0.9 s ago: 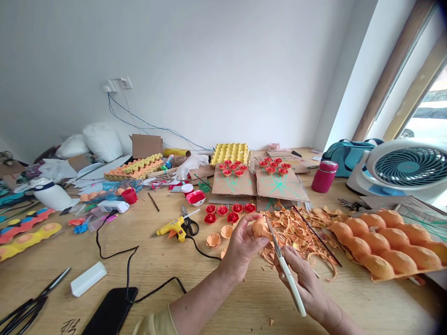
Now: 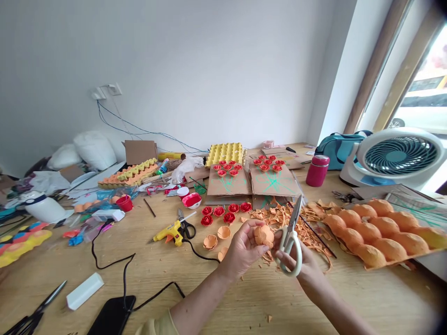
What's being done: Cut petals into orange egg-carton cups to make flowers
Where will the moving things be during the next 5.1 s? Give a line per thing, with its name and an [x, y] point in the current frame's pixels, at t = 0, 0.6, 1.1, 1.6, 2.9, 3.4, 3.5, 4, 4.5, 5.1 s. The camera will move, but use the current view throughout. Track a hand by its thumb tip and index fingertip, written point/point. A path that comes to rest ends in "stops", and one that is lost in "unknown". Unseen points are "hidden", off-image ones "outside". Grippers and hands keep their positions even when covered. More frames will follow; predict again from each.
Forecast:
white-handled scissors: [290, 236] [289, 239] [279, 244] [277, 248] outside [279, 305] [289, 282] [292, 287] [292, 306] [271, 262]
orange egg-carton cup: [263, 235] [264, 250] [226, 257] stops
orange egg-carton cup: [222, 255] [222, 255] hidden hidden [203, 269] [206, 272] [206, 273] [206, 276] [203, 278] [201, 279]
left hand: [271, 248]/[264, 226] [263, 245]/[264, 236] [240, 253]/[234, 252] [245, 259]/[242, 260] [205, 277]/[207, 281] [212, 286]/[208, 283] [212, 284]/[208, 283] [209, 279]/[210, 280] stops
right hand: [276, 251]/[274, 240] [274, 256]/[275, 247] [270, 259]/[267, 256] [272, 260]/[269, 265] outside [285, 312]/[299, 320] [290, 294]/[303, 300] [292, 297]/[305, 304] [297, 313]/[311, 319] [271, 269]/[283, 279]

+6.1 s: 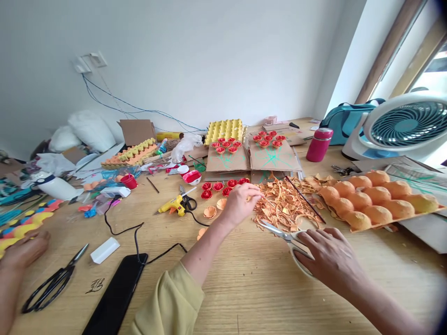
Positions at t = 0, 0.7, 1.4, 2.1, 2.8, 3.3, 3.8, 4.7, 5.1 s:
white-handled scissors: [289, 239] [263, 219] [264, 223] [264, 226] [262, 228] [260, 229] [264, 225] stops
orange egg-carton cup: hidden [224, 225] [205, 236] [204, 236] [203, 233] hidden hidden [200, 231] [200, 231]
orange egg-carton cup: [202, 234] [195, 232] [190, 230] hidden hidden [190, 231] stops
orange egg-carton cup: [222, 203] [222, 203] [222, 203] [222, 203] [222, 203] [224, 206] [237, 207] [240, 210] [243, 214]
left hand: [259, 196]/[264, 200] [227, 231]/[230, 215] [191, 236]/[195, 220] [208, 247]/[206, 227] [207, 244]/[205, 225] [226, 216]/[227, 208] [236, 205]/[235, 206] [246, 210]/[246, 210] [252, 215]/[253, 213]
right hand: [295, 246]/[300, 244] [264, 226]/[273, 233] [264, 232]/[270, 234] [263, 238]/[269, 238] [262, 239]/[267, 239] [260, 240]/[268, 245] [263, 234]/[269, 240] [265, 233]/[268, 228] [266, 235]/[267, 229]

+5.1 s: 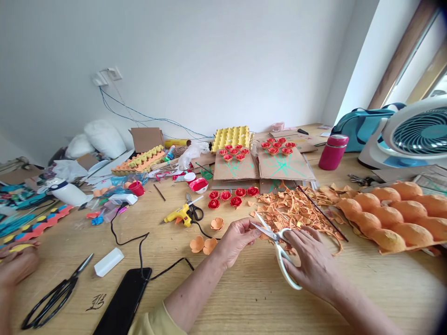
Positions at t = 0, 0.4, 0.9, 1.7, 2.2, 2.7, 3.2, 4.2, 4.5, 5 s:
white-handled scissors: [277, 240] [277, 241] [280, 246] [280, 251] [280, 245] [289, 236] [296, 227] [298, 226] [294, 230] [284, 248]
orange egg-carton cup: [255, 228] [256, 228] [258, 228] [258, 231] [261, 235] [264, 236] [272, 252] [273, 234] [271, 234] [250, 218]
left hand: [266, 231]/[266, 229] [269, 233]/[268, 232] [271, 234]/[271, 235] [272, 239]/[270, 239] [268, 238]/[266, 233] [265, 236]/[259, 238] [273, 252]/[274, 249] [282, 248]/[272, 225] [279, 244]/[267, 221] [257, 226]/[247, 207]
right hand: [281, 254]/[282, 247] [280, 256]/[282, 249] [281, 260]/[289, 260] [282, 265]/[294, 269] [281, 256]/[290, 263] [285, 244]/[290, 255] [284, 245]/[283, 232] [280, 244]/[285, 232] [279, 247]/[283, 239] [291, 248]/[277, 270]

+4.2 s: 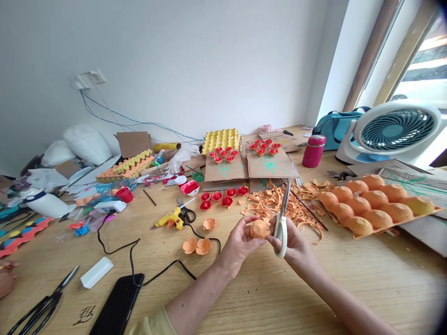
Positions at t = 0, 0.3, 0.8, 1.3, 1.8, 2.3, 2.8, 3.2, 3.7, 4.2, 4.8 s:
white-handled scissors: [281, 220] [279, 223] [270, 241] [267, 241] [266, 243] [268, 244] [269, 245] [270, 246] [269, 245] [270, 239] [280, 224]
orange egg-carton cup: [260, 229] [258, 229] [239, 215] [243, 218] [244, 220] [247, 224] [247, 224] [245, 221] [242, 218] [247, 220] [258, 236]
left hand: [268, 241]/[259, 221] [265, 237]/[255, 218] [244, 222]/[236, 205] [248, 223]/[240, 209] [252, 226]/[245, 213] [257, 231]/[249, 220] [258, 231]/[249, 218] [257, 229]/[246, 214] [253, 228]/[243, 212] [253, 228]/[245, 210] [259, 232]/[252, 230]
right hand: [266, 237]/[271, 226] [265, 240]/[269, 232] [276, 239]/[264, 261] [265, 247]/[263, 255] [263, 251]/[263, 256] [263, 254]/[260, 252] [265, 255]/[264, 256] [265, 254]/[267, 258] [266, 255]/[270, 260] [264, 247]/[268, 253] [264, 241]/[269, 233]

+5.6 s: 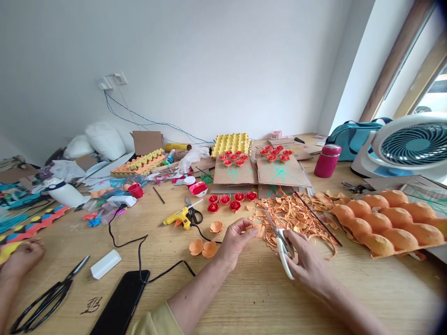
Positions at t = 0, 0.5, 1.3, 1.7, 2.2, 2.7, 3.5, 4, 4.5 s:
orange egg-carton cup: [253, 228] [251, 225] [255, 229] [256, 230] [257, 231] [258, 232] [258, 233] [261, 235] [265, 247]
left hand: [260, 229]/[255, 230] [258, 225]/[254, 224] [264, 230]/[262, 228] [265, 233]/[264, 232] [268, 235]/[268, 233] [268, 236]/[269, 234] [264, 238]/[264, 237] [262, 235]/[260, 234] [267, 243]/[262, 246]
right hand: [278, 251]/[283, 252] [278, 254]/[282, 252] [278, 254]/[279, 247] [278, 255]/[278, 247] [278, 258]/[282, 255] [277, 262]/[285, 262] [277, 261]/[287, 269] [281, 244]/[287, 255] [281, 245]/[283, 252]

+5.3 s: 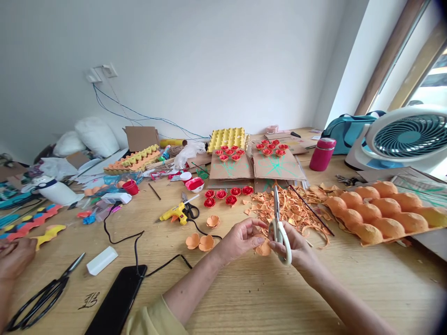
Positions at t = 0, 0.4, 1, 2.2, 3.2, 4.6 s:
white-handled scissors: [278, 226] [287, 223] [277, 231] [271, 242] [273, 245] [275, 249]
orange egg-carton cup: [263, 247] [263, 232] [254, 222] [250, 224] [252, 226] [248, 220]
left hand: [268, 240]/[268, 229] [274, 249]/[269, 223] [261, 229]/[253, 213] [261, 229]/[255, 220] [263, 231]/[257, 224] [262, 229]/[251, 212]
right hand: [270, 241]/[273, 235] [273, 235]/[279, 231] [272, 239]/[274, 240] [268, 250]/[267, 253] [269, 254]/[269, 256] [269, 255]/[275, 263]

